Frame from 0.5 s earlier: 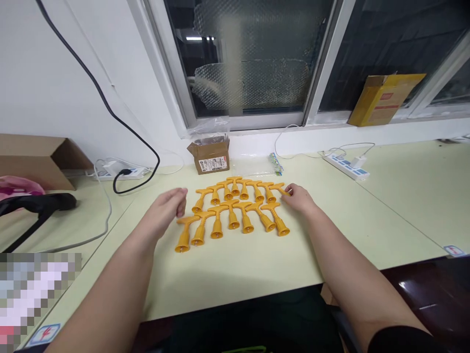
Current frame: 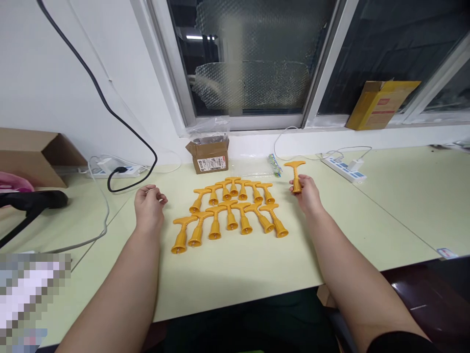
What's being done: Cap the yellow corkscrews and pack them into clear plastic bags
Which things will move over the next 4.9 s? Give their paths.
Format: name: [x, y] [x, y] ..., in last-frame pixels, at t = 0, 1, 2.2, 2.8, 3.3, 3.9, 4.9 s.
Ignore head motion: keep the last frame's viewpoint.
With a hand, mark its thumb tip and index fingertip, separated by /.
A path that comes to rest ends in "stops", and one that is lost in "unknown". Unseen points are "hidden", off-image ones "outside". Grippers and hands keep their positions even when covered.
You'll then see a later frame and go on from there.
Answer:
yellow T-handle corkscrew: [296, 176] [293, 183] [286, 189] [295, 179] [287, 187] [285, 191] [279, 195]
left hand: [159, 189]/[153, 188] [180, 192]/[178, 189] [194, 199]/[195, 197] stops
right hand: [299, 180]/[300, 178] [285, 188]/[281, 189] [284, 201]/[281, 191] [288, 181]/[290, 179] [277, 196]/[282, 188] [283, 201]/[282, 194] [279, 202]/[277, 196]

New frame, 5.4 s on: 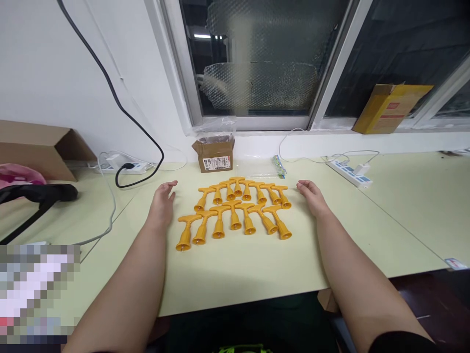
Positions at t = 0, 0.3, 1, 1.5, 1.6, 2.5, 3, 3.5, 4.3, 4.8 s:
clear plastic bag with colorful header: [261, 168] [261, 168] [259, 167] [258, 167] [262, 167] [281, 176] [293, 184] [302, 183] stops
left hand: [169, 188]/[172, 187] [169, 185]/[170, 185] [182, 180]/[171, 182] [185, 178]/[171, 182] [185, 178]/[171, 182] [175, 189]/[157, 195] [153, 196]/[135, 210] [147, 195]/[131, 205] [147, 192]/[140, 200] [152, 195]/[145, 204]
right hand: [297, 184]/[298, 183] [297, 177]/[299, 178] [284, 166]/[289, 170] [284, 171]/[287, 169] [287, 170]/[292, 171] [309, 177]/[318, 182] [328, 186]/[337, 192] [333, 186]/[342, 194] [336, 187]/[344, 195] [332, 188]/[339, 192]

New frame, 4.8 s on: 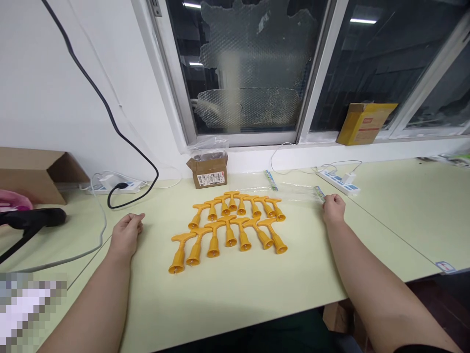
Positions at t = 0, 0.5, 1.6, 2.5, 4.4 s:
clear plastic bag with colorful header: [296, 193] [291, 193] [254, 198] [269, 200] [272, 222]
left hand: [147, 214]/[140, 224] [164, 217]/[158, 226] [172, 220]/[161, 229] [229, 204]/[227, 195] [272, 272]/[270, 268]
right hand: [324, 197]/[331, 201] [310, 197]/[321, 197] [274, 191]/[282, 188] [284, 192]/[287, 190] [256, 207]/[260, 185]

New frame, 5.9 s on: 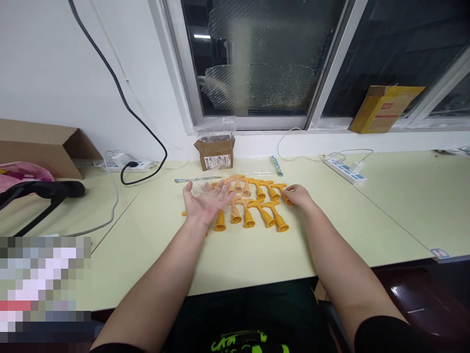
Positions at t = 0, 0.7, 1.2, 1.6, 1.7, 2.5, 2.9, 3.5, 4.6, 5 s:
yellow T-handle corkscrew: [283, 193] [270, 197] [220, 197] [222, 197] [221, 197] [217, 195] [225, 200] [230, 195] [223, 179] [228, 180]
yellow T-handle corkscrew: [271, 191] [271, 191] [271, 191] [273, 189] [278, 183] [258, 202] [247, 202] [239, 192] stops
clear plastic bag with colorful header: [212, 187] [214, 188] [214, 188] [217, 189] [215, 188] [205, 185] [213, 187] [225, 186] [223, 184] [227, 185]
left hand: [193, 181]/[207, 184] [199, 184]/[212, 186] [208, 187]/[218, 181] [208, 187]/[222, 183] [206, 186]/[221, 182] [199, 184]/[210, 179] [210, 184]/[219, 182] [225, 185]/[235, 182] [224, 186]/[231, 180] [241, 195]/[233, 182]
right hand: [283, 194]/[285, 192] [256, 198]/[256, 187] [261, 192]/[261, 183] [274, 194]/[274, 189] [279, 184]/[282, 179] [255, 193]/[242, 198] [247, 212]/[242, 208] [246, 199]/[246, 189] [248, 195]/[253, 202] [250, 190]/[256, 199]

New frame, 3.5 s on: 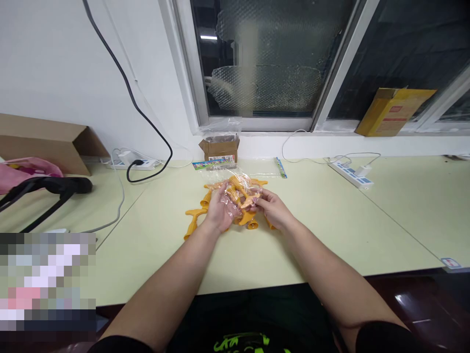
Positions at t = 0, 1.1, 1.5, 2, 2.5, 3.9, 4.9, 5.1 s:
yellow T-handle corkscrew: [234, 195] [228, 179] [233, 180] [234, 181] [238, 182] [234, 167] [207, 175] [204, 174]
yellow T-handle corkscrew: [244, 192] [241, 192] [241, 193] [248, 191] [252, 187] [243, 163] [215, 173] [211, 174]
clear plastic bag with colorful header: [229, 186] [227, 184] [232, 185] [231, 188] [238, 189] [240, 158] [219, 177] [217, 174]
left hand: [230, 185]/[240, 182] [228, 186]/[236, 180] [245, 195]/[237, 182] [244, 200]/[236, 189] [249, 196]/[244, 188] [201, 180]/[222, 179] [207, 187]/[209, 169] [204, 180]/[211, 169]
right hand: [251, 199]/[250, 190] [252, 196]/[257, 203] [255, 190]/[261, 200] [261, 185]/[263, 195] [265, 183]/[272, 191] [260, 120]/[272, 117] [263, 147]/[268, 145] [272, 163]/[275, 162]

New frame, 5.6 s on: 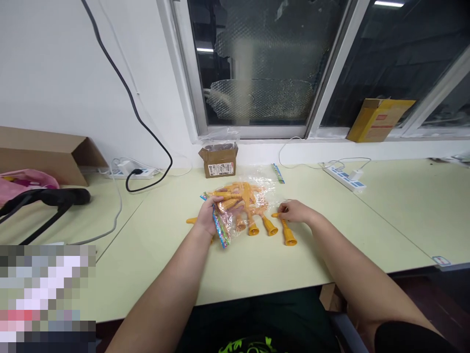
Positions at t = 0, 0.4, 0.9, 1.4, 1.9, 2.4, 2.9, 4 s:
yellow T-handle corkscrew: [225, 195] [221, 190] [228, 192] [233, 191] [234, 192] [242, 200] [239, 202] [224, 192]
yellow T-handle corkscrew: [235, 201] [222, 195] [230, 197] [238, 198] [239, 199] [242, 208] [241, 209] [228, 199]
yellow T-handle corkscrew: [286, 228] [299, 230] [310, 227] [292, 181] [277, 190] [264, 214] [250, 210] [227, 204]
clear plastic bag with colorful header: [242, 203] [232, 191] [241, 194] [246, 201] [244, 203] [244, 212] [244, 209] [229, 194]
left hand: [224, 198]/[226, 188] [214, 194]/[221, 185] [222, 192]/[226, 186] [226, 195]/[227, 187] [228, 193]/[227, 188] [234, 197]/[237, 193] [233, 195]/[235, 192] [215, 188]/[227, 185]
right hand: [279, 217]/[281, 215] [288, 218]/[288, 215] [300, 222]/[296, 216] [297, 169]/[305, 168] [286, 178]/[291, 175] [280, 204]/[273, 200] [264, 203]/[265, 198] [261, 191]/[261, 187]

